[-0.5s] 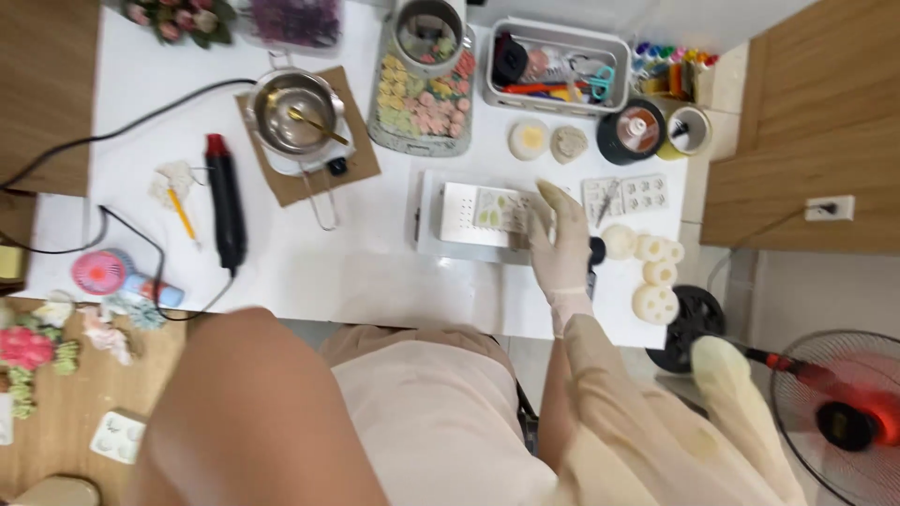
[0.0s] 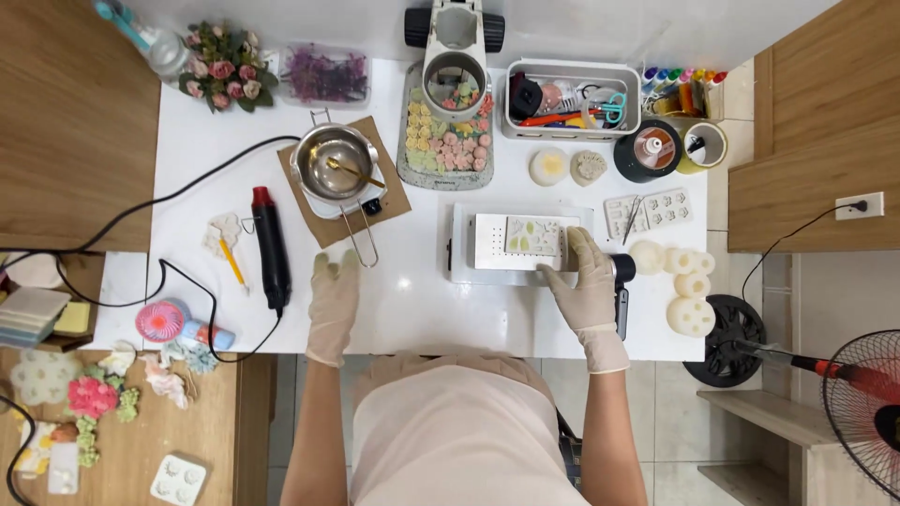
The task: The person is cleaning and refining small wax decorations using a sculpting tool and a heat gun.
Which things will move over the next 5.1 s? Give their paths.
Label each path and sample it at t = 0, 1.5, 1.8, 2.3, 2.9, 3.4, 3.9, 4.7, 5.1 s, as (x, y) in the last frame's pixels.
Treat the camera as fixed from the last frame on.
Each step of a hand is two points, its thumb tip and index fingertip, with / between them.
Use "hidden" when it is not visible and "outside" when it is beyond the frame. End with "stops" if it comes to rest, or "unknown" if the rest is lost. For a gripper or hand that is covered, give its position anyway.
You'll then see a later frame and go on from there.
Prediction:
white silicone leaf mold: (533, 236) (517, 244) (484, 254) (458, 261) (450, 256) (445, 253) (451, 257) (453, 253) (434, 286)
small green wax leaf: (530, 226) (521, 228) (492, 244) (455, 242) (445, 239) (451, 236) (459, 244) (467, 234) (469, 201)
small green wax leaf: (525, 243) (508, 240) (473, 260) (442, 271) (435, 270) (441, 265) (443, 273) (448, 266) (420, 295)
left hand: (353, 258)/(326, 253) (338, 239)/(317, 217) (451, 237)/(457, 220) (442, 230)/(451, 224) (428, 223)/(441, 222) (436, 229)/(445, 218) (437, 235)/(450, 223) (440, 243)/(446, 226) (421, 279)/(427, 272)
right hand: (543, 264)/(570, 227) (529, 256)/(542, 227) (518, 252)/(518, 218) (500, 250)/(516, 218) (499, 254)/(513, 224) (477, 257)/(485, 230) (460, 258)/(483, 224) (491, 239)/(492, 222) (498, 211)/(497, 201)

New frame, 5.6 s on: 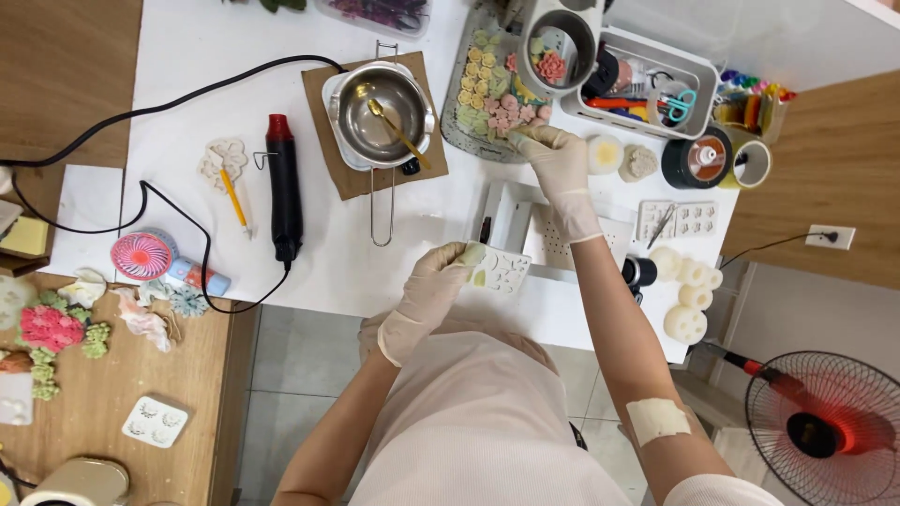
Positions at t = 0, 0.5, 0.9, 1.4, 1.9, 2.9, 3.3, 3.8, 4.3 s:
white silicone leaf mold: (498, 270) (487, 251) (484, 243) (482, 243) (482, 237) (524, 241) (532, 251) (519, 234) (501, 253)
small green wax leaf: (480, 277) (470, 257) (466, 252) (466, 252) (467, 247) (539, 254) (556, 273) (583, 240) (542, 177)
left hand: (476, 254)/(480, 254) (469, 234)/(476, 238) (466, 228)/(472, 232) (465, 228)/(472, 234) (455, 231)/(458, 223) (501, 235)/(504, 218) (514, 245)/(518, 228) (494, 236)/(496, 216) (478, 250)/(483, 241)
right hand: (515, 140)/(512, 134) (459, 130)/(468, 117) (465, 132)/(474, 119) (464, 138)/(481, 102) (479, 126)/(487, 106) (529, 283)/(558, 248) (554, 280)/(569, 251) (614, 238)/(582, 224) (544, 178)/(536, 168)

